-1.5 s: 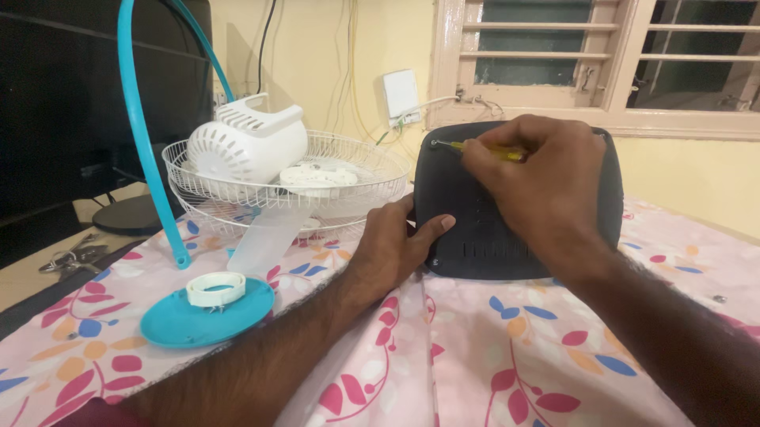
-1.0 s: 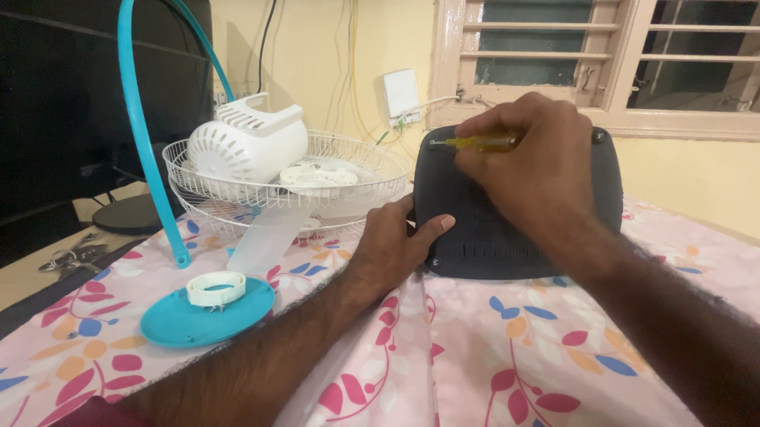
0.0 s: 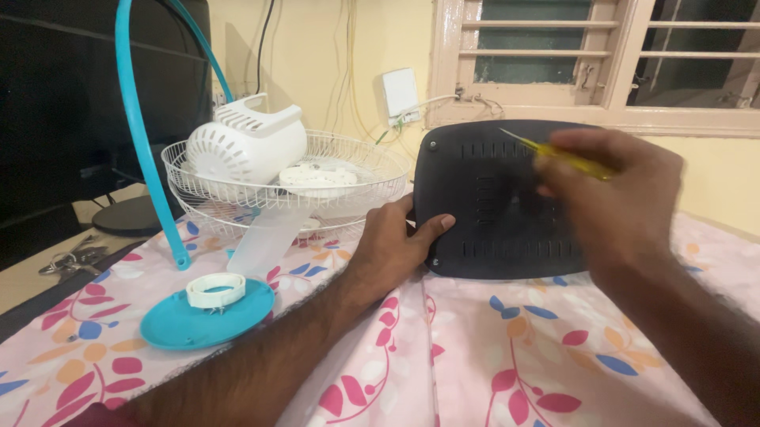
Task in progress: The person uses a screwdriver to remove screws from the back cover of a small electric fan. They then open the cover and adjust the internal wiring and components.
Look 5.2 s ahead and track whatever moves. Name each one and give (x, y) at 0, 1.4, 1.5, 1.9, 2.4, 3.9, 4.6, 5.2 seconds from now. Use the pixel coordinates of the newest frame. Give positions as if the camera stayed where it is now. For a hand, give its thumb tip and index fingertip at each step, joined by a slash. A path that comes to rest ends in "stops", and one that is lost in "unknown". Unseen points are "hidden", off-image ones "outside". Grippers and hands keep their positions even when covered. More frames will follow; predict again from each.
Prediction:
yellow-handled screwdriver: (560, 157) (693, 157) (691, 157) (687, 151) (686, 126) (675, 124) (670, 119) (695, 124)
right hand: (544, 165)/(553, 142) (666, 139)/(676, 142) (665, 139)/(672, 144) (663, 150)/(696, 130) (685, 132)/(685, 124) (697, 110)/(700, 97) (702, 107)/(689, 74) (669, 112)/(687, 103)

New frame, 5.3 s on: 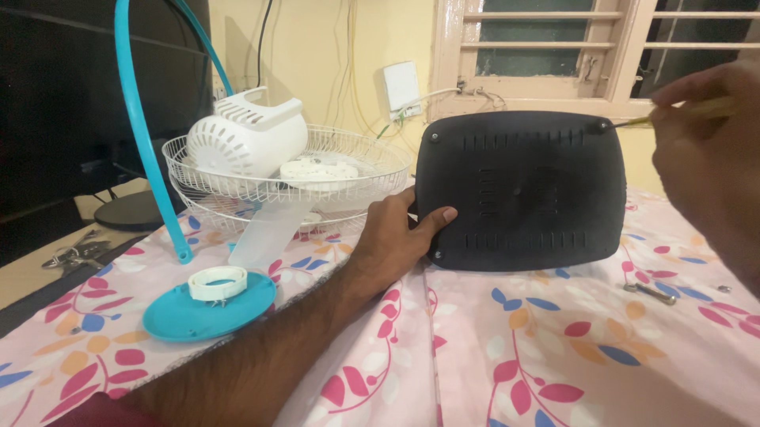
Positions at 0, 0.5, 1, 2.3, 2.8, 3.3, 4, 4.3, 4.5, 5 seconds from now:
yellow-handled screwdriver: (689, 111) (687, 142) (697, 134) (690, 151) (734, 108) (669, 166) (678, 159) stops
left hand: (453, 211)/(438, 211) (453, 212)/(438, 212) (455, 212)/(440, 211) (455, 212)/(444, 210) (458, 213)/(443, 211) (452, 212)/(441, 207) (436, 207)/(425, 202) (440, 207)/(428, 199) (442, 203)/(432, 195) (444, 202)/(432, 199)
right hand: (664, 117)/(672, 98) (660, 136)/(666, 140) (666, 121)/(673, 130) (659, 142)/(680, 127) (705, 118)/(716, 98) (648, 146)/(663, 149) (657, 140)/(680, 145) (648, 134)/(669, 146) (655, 132)/(674, 147) (655, 131)/(668, 156)

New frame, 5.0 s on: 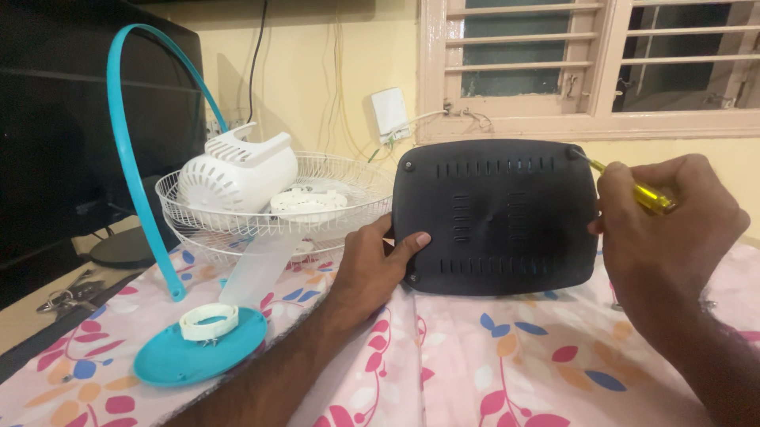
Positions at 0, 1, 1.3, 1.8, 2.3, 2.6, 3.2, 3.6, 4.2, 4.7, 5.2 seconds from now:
yellow-handled screwdriver: (639, 192) (647, 160) (651, 153) (638, 145) (689, 143) (694, 138) (619, 133) (623, 141) (639, 136) (726, 173) (749, 238)
black rubber foot with screw: (574, 153) (574, 153) (574, 153) (574, 153) (574, 153) (574, 153) (575, 153) (570, 153) (582, 155) (629, 199) (697, 293)
right hand: (615, 168)/(630, 190) (607, 125)/(601, 143) (596, 142)/(640, 139) (622, 108)/(631, 128) (624, 135)/(621, 143) (667, 112)/(638, 130) (570, 161)/(580, 149) (559, 150)/(585, 150) (593, 157)/(599, 154) (637, 208)/(635, 190) (673, 277)/(671, 270)

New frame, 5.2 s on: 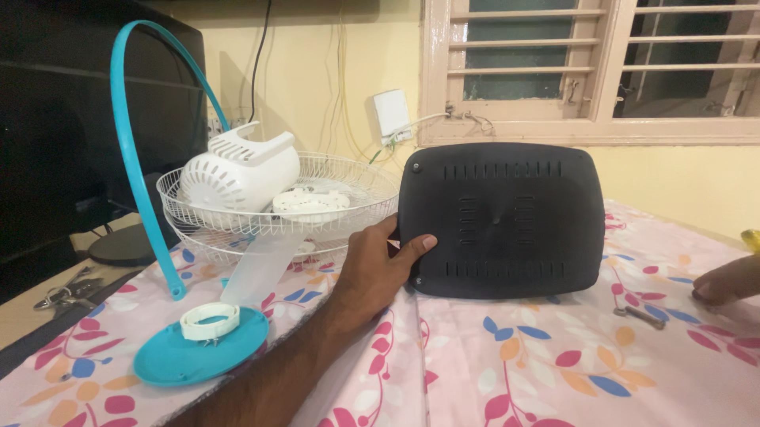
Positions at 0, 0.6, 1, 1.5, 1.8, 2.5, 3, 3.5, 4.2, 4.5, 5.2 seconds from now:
yellow-handled screwdriver: (752, 241) (598, 236) (493, 232) (424, 254) (423, 251) (433, 261) (435, 261) (532, 230) hidden hidden (482, 226)
black rubber foot with screw: (418, 281) (418, 281) (418, 281) (419, 275) (418, 277) (417, 278) (418, 279) (465, 254) (732, 327) stops
left hand: (435, 238)/(425, 232) (427, 238)/(420, 231) (412, 226)/(420, 239) stops
right hand: (675, 279)/(673, 272) (695, 265)/(693, 258) (475, 253)/(477, 256) (410, 284)/(434, 274) (410, 286)/(426, 274) (412, 286)/(439, 280) (417, 283)/(426, 270) (484, 258)/(485, 259) (705, 237)/(699, 233) (684, 208)/(668, 216) (463, 184)/(448, 218)

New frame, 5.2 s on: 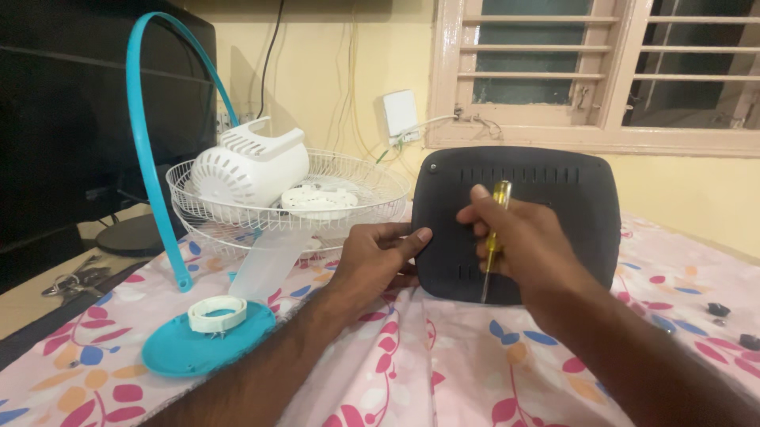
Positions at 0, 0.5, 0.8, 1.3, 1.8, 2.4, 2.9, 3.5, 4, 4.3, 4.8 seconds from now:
yellow-handled screwdriver: (495, 231) (486, 169) (465, 172) (456, 162) (458, 177) (468, 168) (482, 166) (666, 209) (754, 232) (706, 256) (731, 254)
black vented base cover: (518, 223) (519, 228) (531, 229) (532, 228) (535, 226) (538, 226) (546, 226) (513, 226) stops
black rubber foot with screw: (433, 167) (433, 167) (434, 172) (438, 171) (439, 183) (437, 178) (443, 185) (572, 210) (682, 256) (673, 293) (692, 299)
left hand: (427, 232)/(429, 237) (435, 239)/(419, 201) (435, 242)/(425, 206) (435, 243)/(425, 207) (434, 242)/(424, 207) (433, 242)/(419, 207) (435, 241)/(422, 205) stops
right hand: (478, 189)/(461, 222) (442, 179)/(456, 161) (427, 185)/(450, 169) (433, 174)/(445, 165) (445, 181)/(440, 179) (435, 186)/(442, 166) (437, 191)/(452, 181) (579, 228)/(593, 212) (687, 277)/(690, 261) (680, 287)/(674, 278) (676, 313)/(674, 305)

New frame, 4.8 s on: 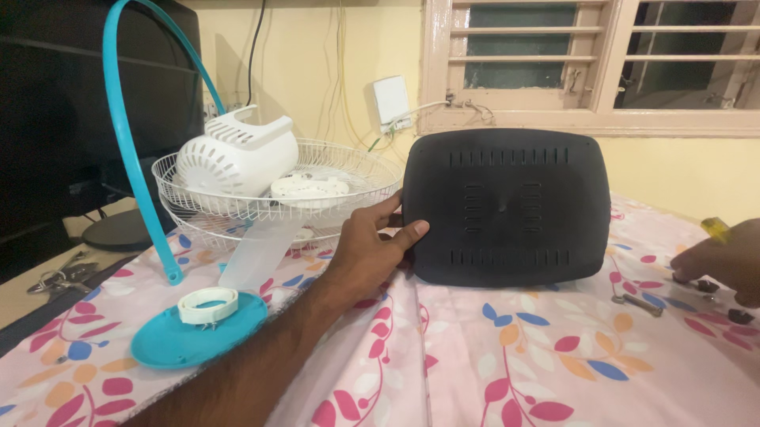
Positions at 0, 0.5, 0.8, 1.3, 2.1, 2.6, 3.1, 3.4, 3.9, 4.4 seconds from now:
yellow-handled screwdriver: (717, 231) (651, 166) (640, 195) (642, 202) (647, 203) (656, 198) (657, 200) (652, 191) (627, 198) (588, 208)
black vented base cover: (506, 208) (506, 206) (499, 207) (499, 205) (499, 209) (496, 199) (491, 203) (500, 203) (460, 176) (307, 75)
left hand: (423, 226)/(417, 189) (426, 223)/(417, 190) (420, 223)/(412, 203) (412, 220)/(399, 204) (429, 242)/(395, 218) (420, 234)/(391, 211) (412, 224)/(384, 199) (415, 213)/(401, 194) (358, 171)/(347, 176) (335, 152)/(321, 125)
right hand: (663, 291)/(662, 283) (584, 180)/(601, 166) (570, 205)/(622, 196) (569, 204)/(607, 217) (565, 207)/(599, 219) (576, 188)/(604, 198) (582, 186)/(593, 203) (601, 165)/(590, 181) (563, 172)/(561, 193) (527, 205)/(526, 221)

